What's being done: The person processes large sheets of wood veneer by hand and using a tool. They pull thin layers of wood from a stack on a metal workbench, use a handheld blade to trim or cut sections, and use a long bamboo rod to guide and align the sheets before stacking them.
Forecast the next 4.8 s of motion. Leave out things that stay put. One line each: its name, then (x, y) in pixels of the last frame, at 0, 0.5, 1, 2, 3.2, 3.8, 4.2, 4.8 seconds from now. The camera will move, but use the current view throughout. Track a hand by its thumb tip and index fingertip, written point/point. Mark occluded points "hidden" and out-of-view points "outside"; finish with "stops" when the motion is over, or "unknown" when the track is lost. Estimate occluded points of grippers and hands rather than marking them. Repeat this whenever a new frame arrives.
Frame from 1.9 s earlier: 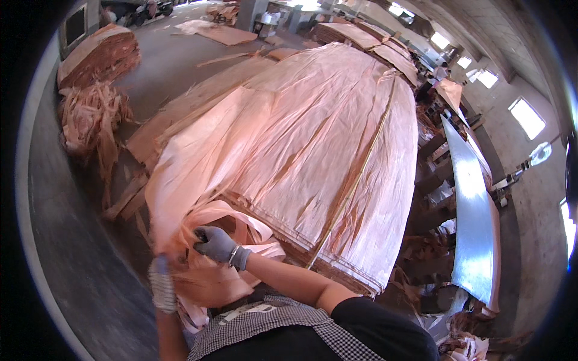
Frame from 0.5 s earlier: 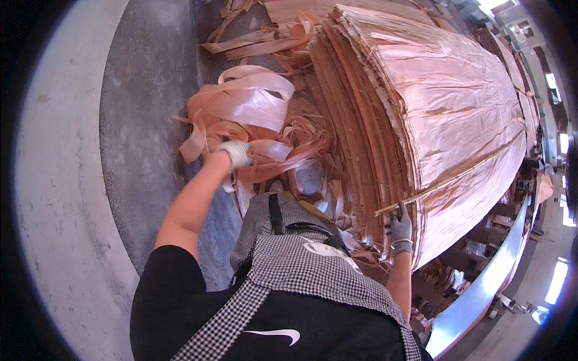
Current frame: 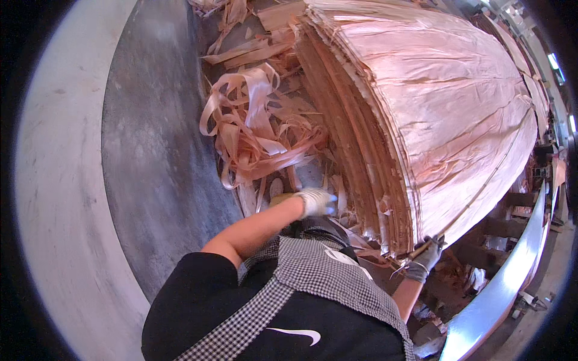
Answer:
long bamboo rod: (488, 183) (486, 228) (474, 181) (496, 179) hidden hidden hidden hidden
long wood veneer sheet: (474, 158) (474, 158) (474, 158) (470, 186) (486, 170) (485, 231) (480, 279) (478, 319)
left hand: (331, 212)/(332, 202) (411, 262)/(416, 250) (405, 206)/(397, 213) (463, 238)/(454, 225) (415, 188)/(410, 195) (402, 270)/(399, 271) (397, 306)/(394, 301) (423, 342)/(419, 340)
right hand: (437, 237)/(443, 233) (426, 254)/(431, 250) (414, 265)/(416, 264) (447, 240)/(447, 237) (450, 252)/(446, 258) (414, 330)/(411, 330) (400, 357)/(398, 356) outside

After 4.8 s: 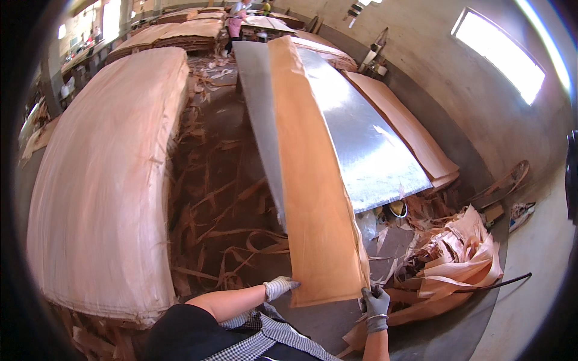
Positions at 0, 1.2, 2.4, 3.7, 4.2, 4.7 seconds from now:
long bamboo rod: hidden (414, 217) (392, 139) (397, 136) (401, 128) (402, 129)
long wood veneer sheet: (309, 162) (371, 133) (381, 133) (387, 133) (392, 127) (394, 131)
left hand: (300, 283)/(301, 285) (369, 212)/(367, 214) (364, 219)/(363, 220) (371, 212)/(365, 211) (376, 196)/(372, 194) (381, 195)/(374, 195)
right hand: (365, 290)/(365, 290) (413, 251)/(412, 249) (415, 231)/(414, 231) (406, 197)/(406, 199) (408, 186)/(408, 189) (411, 184)/(411, 186)

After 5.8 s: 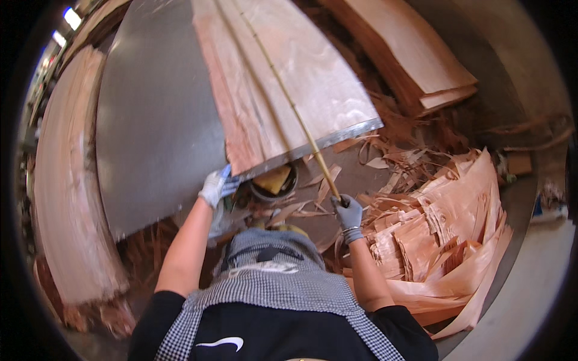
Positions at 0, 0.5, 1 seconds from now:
long bamboo rod: (283, 88) (270, 96) (190, 92)
long wood veneer sheet: (275, 68) (274, 72) (232, 58)
left hand: (228, 166)/(231, 170) (231, 169)/(232, 175) (196, 250)/(202, 250)
right hand: (334, 199)/(337, 198) (317, 201)/(322, 203) (278, 221)/(284, 222)

